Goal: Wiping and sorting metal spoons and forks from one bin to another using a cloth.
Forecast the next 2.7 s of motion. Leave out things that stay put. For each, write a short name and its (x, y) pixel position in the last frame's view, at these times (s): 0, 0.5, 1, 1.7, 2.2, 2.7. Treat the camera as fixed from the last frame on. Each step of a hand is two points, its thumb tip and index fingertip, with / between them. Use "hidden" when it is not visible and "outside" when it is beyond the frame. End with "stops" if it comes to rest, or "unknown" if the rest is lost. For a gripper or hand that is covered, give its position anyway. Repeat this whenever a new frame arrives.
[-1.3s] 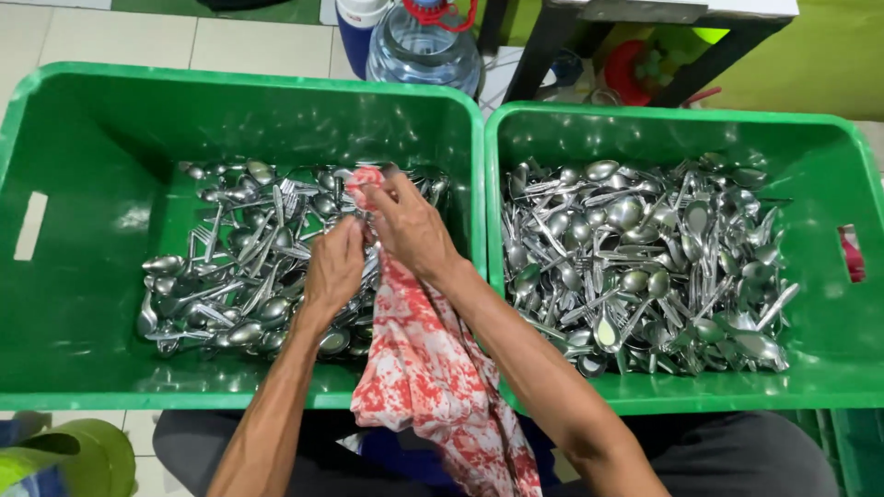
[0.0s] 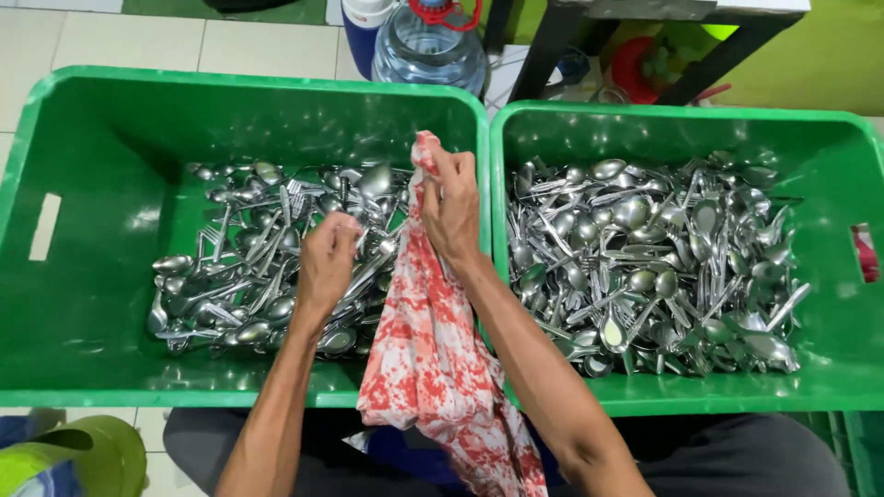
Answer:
red and white patterned cloth: (431, 345) (427, 362) (427, 354) (425, 355) (423, 357) (419, 380)
metal spoon: (359, 203) (360, 217) (383, 206) (389, 222) (347, 238) (320, 227)
left hand: (348, 226)/(362, 240) (355, 236)/(359, 237) (375, 232)/(369, 231) (387, 248)/(381, 242) (320, 174)/(364, 173) (278, 173)/(306, 173)
right hand: (432, 176)/(422, 145) (377, 203)/(370, 203) (395, 186)/(397, 173) (390, 180)/(394, 199) (385, 202)/(380, 204) (345, 254)/(331, 249)

